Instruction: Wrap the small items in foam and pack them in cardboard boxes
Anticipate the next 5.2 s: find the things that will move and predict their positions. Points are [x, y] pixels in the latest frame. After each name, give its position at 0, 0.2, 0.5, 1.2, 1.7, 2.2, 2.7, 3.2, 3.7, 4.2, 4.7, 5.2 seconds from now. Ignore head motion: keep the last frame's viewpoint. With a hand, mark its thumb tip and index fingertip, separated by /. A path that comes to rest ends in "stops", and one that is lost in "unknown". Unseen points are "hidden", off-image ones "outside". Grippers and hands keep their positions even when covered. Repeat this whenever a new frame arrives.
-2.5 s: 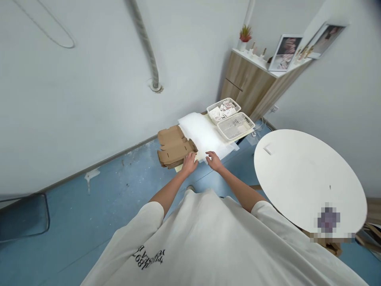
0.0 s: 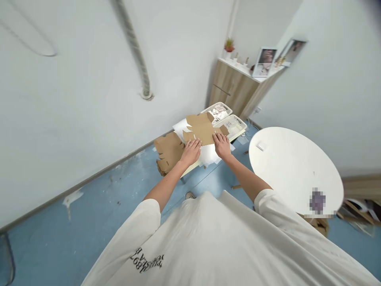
brown cardboard mailer box: [204, 130] [233, 134] [271, 146] [297, 166] [296, 158] [291, 158] stops
left hand: [199, 151]/[203, 141] [223, 153]/[228, 144] [255, 162]/[262, 154] [275, 172]/[282, 170] [272, 163]/[278, 162] [267, 165]/[272, 165] [277, 168]/[280, 168] [277, 168]/[286, 165] [277, 168]/[283, 167] [270, 158]/[274, 153] [277, 162]/[281, 157] [276, 165]/[277, 164]
right hand: [217, 144]/[214, 134] [241, 150]/[240, 140] [274, 165]/[273, 154] [294, 185]/[289, 179] [290, 177]/[286, 173] [286, 177]/[281, 176] [292, 174]/[288, 172] [302, 167]/[295, 168] [285, 170]/[289, 166] [283, 173]/[289, 165] stops

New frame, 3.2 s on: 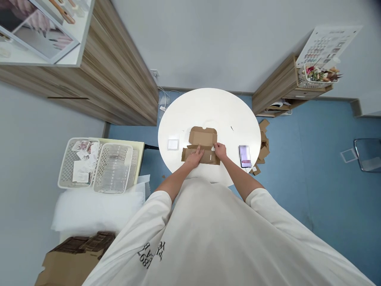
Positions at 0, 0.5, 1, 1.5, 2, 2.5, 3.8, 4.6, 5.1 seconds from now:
left hand: [198, 163]/[204, 151] [198, 162]/[203, 155] [185, 161]/[185, 150] [192, 161]/[193, 150] [193, 164]/[196, 158] [192, 166]/[194, 161] [192, 164]/[197, 151] stops
right hand: [216, 144]/[213, 147] [205, 160]/[207, 149] [205, 164]/[207, 149] [205, 165]/[206, 149] [205, 165]/[207, 149] [205, 165]/[207, 149] [215, 166]/[222, 155] [206, 162]/[209, 158] [205, 166]/[208, 162]

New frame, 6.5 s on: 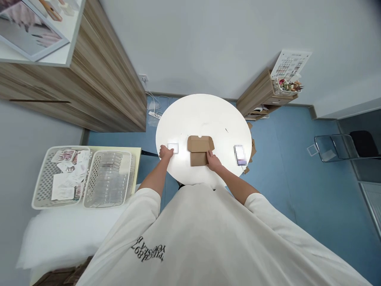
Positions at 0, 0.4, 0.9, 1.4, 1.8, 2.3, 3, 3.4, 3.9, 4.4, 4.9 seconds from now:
small foam-wrapped packet: [173, 148] [177, 146] [203, 158] [202, 158] [203, 158] [202, 159] [202, 159] hidden hidden hidden hidden
left hand: [173, 150]/[166, 147] [177, 147]/[175, 146] [199, 160]/[204, 156] [201, 166]/[203, 165] [198, 161]/[201, 160] [194, 150]/[193, 146] [187, 141]/[192, 145] [193, 153]/[193, 152] [192, 166]/[192, 155] [193, 156]/[191, 146] [192, 150]/[194, 146]
right hand: [208, 165]/[206, 152] [208, 165]/[205, 152] [209, 164]/[206, 153] [208, 164]/[207, 153] [211, 160]/[212, 153] [212, 150]/[212, 146] [222, 143]/[212, 145] [212, 150]/[209, 152] [210, 164]/[210, 155] [212, 157]/[212, 148] [214, 152]/[212, 145]

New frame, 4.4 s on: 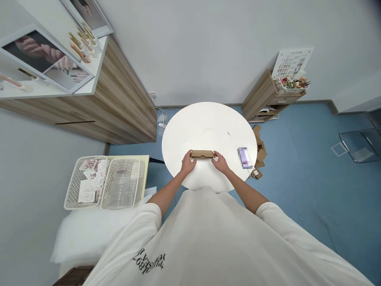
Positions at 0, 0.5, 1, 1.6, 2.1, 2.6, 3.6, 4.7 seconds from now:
brown cardboard mailer box: [202, 154] [204, 154] [204, 154] [204, 154] [204, 155] [204, 154] [204, 158] [204, 166]
left hand: [195, 160]/[192, 150] [194, 154]/[195, 150] [193, 155]/[196, 150] [194, 156]/[196, 151] [195, 155]/[196, 152] [195, 157]/[196, 152] [196, 163]/[193, 151] [199, 172]/[200, 167]
right hand: [213, 160]/[213, 152] [215, 155]/[213, 149] [215, 155]/[212, 149] [216, 156]/[212, 149] [216, 155]/[213, 150] [216, 156]/[213, 150] [212, 159]/[216, 151] [211, 172]/[212, 168]

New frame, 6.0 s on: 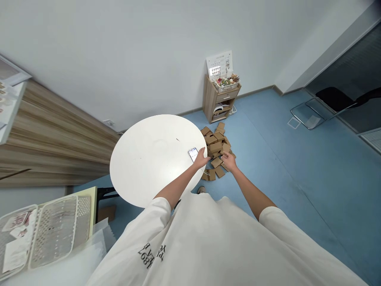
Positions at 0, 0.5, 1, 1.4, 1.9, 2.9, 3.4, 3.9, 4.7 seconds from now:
small clear plastic case: hidden hidden hidden hidden hidden hidden [60, 230] [50, 230] [117, 189]
left hand: [210, 158]/[205, 147] [202, 160]/[197, 150] [177, 169]/[172, 160] [142, 186]/[138, 177] [102, 210]/[98, 201] [53, 248]/[54, 235] [57, 242]/[55, 228] [45, 244]/[43, 231] [115, 194]/[118, 188]
right hand: [221, 156]/[222, 151] [216, 158]/[216, 153] [193, 162]/[193, 156] [161, 176]/[160, 170] [120, 197]/[119, 193] [66, 227]/[65, 225] [66, 224]/[69, 222] [57, 223]/[63, 220] [123, 189]/[122, 186]

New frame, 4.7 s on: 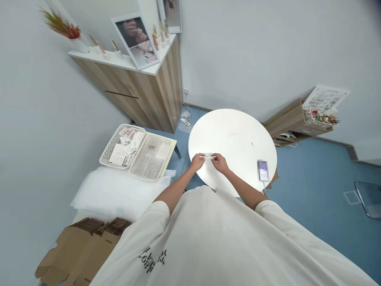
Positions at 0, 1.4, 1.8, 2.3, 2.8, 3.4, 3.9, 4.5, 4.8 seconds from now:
small clear plastic case: [208, 156] [225, 163] [227, 162] [218, 162] [217, 160] [215, 156] stops
left hand: [203, 159]/[205, 156] [225, 170]/[224, 163] [229, 170]/[226, 161] [217, 166]/[215, 160] [220, 177]/[221, 167] [219, 174]/[219, 162] [212, 181]/[209, 169] [164, 207]/[163, 196] [156, 218]/[157, 207]
right hand: [213, 160]/[211, 156] [234, 168]/[231, 165] [233, 166]/[231, 165] [226, 168]/[223, 166] [225, 176]/[221, 166] [225, 175]/[221, 165] [223, 176]/[220, 169] [176, 198]/[174, 191] [166, 207]/[165, 200]

